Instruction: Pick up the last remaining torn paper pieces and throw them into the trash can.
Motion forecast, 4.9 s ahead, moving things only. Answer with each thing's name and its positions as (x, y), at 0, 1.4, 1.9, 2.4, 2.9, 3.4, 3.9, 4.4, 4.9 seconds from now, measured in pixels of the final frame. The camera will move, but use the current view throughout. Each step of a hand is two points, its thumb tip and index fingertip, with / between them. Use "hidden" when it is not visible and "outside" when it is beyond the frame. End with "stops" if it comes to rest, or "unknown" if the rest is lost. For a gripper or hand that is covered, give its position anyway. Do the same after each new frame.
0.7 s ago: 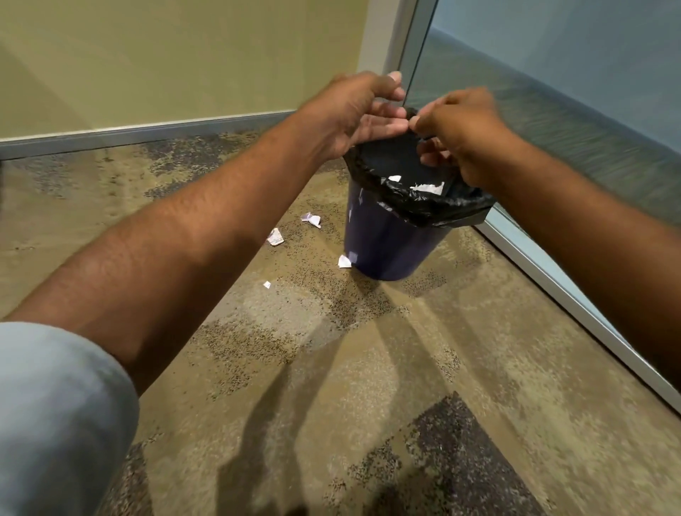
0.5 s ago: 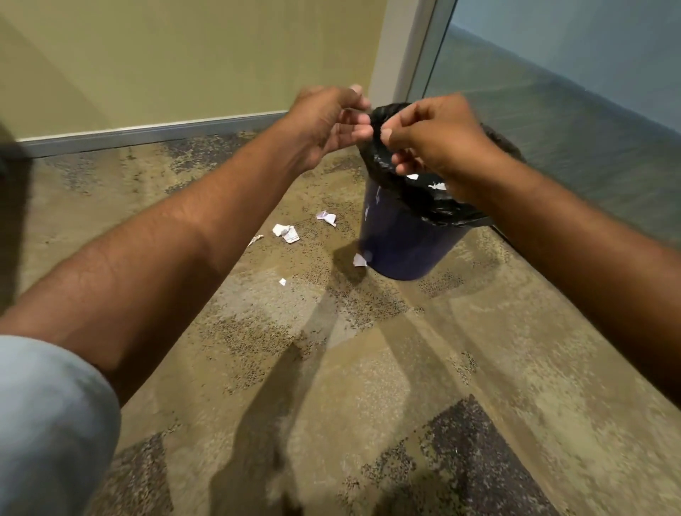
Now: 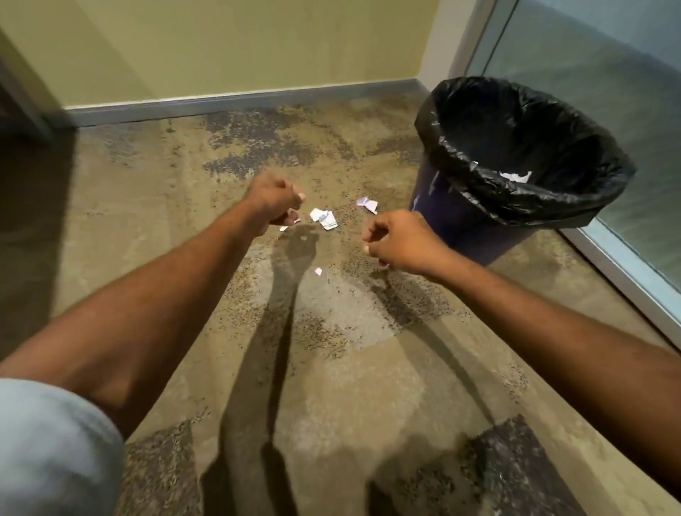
larger white paper scrap: (323, 218) (323, 218) (323, 218) (323, 218) (333, 220) (331, 220) (335, 219) (336, 250) (359, 168)
white and purple paper scrap: (367, 204) (360, 207) (318, 213) (332, 215) (346, 228) (340, 235) (342, 235) (341, 242) (366, 176)
thin paper strip: (287, 226) (314, 265) (318, 259) (305, 232) hidden hidden hidden hidden hidden
left hand: (299, 203)/(296, 200) (321, 274)/(313, 266) (309, 261)/(311, 261) (301, 236)/(299, 239) (319, 223)/(327, 222) (315, 224)/(320, 221) (323, 223)/(326, 217) (330, 253)/(323, 246) (352, 184)/(347, 175)
right hand: (371, 246)/(368, 242) (360, 214)/(360, 201) (311, 216)/(323, 212) (333, 221)/(333, 218) (343, 238)/(343, 231) (338, 248)/(338, 238) (337, 244)/(340, 235) (339, 254)/(340, 248) (356, 190)/(362, 178)

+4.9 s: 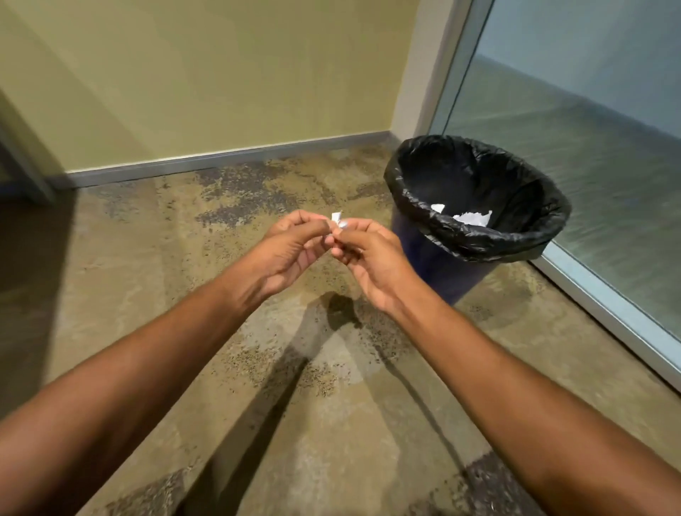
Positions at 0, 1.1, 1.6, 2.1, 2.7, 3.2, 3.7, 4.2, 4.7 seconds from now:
purple trash can with black liner: (468, 213) (468, 213) (468, 213) (493, 171) (482, 7) (404, 42) (395, 74) (395, 73) (398, 56)
left hand: (330, 233)/(326, 225) (472, 157)/(479, 134) (425, 191)/(398, 175) (458, 142)/(436, 138) outside (390, 10)/(371, 29) (381, 84)/(376, 74) (379, 86)/(367, 74) (376, 46)/(346, 72)
right hand: (333, 238)/(339, 227) (497, 173)/(509, 167) (551, 211)/(584, 214) (612, 171)/(610, 177) outside/(561, 15) (443, 53)/(444, 65) (423, 88)/(421, 94) (422, 93)/(421, 102) (433, 63)/(439, 83)

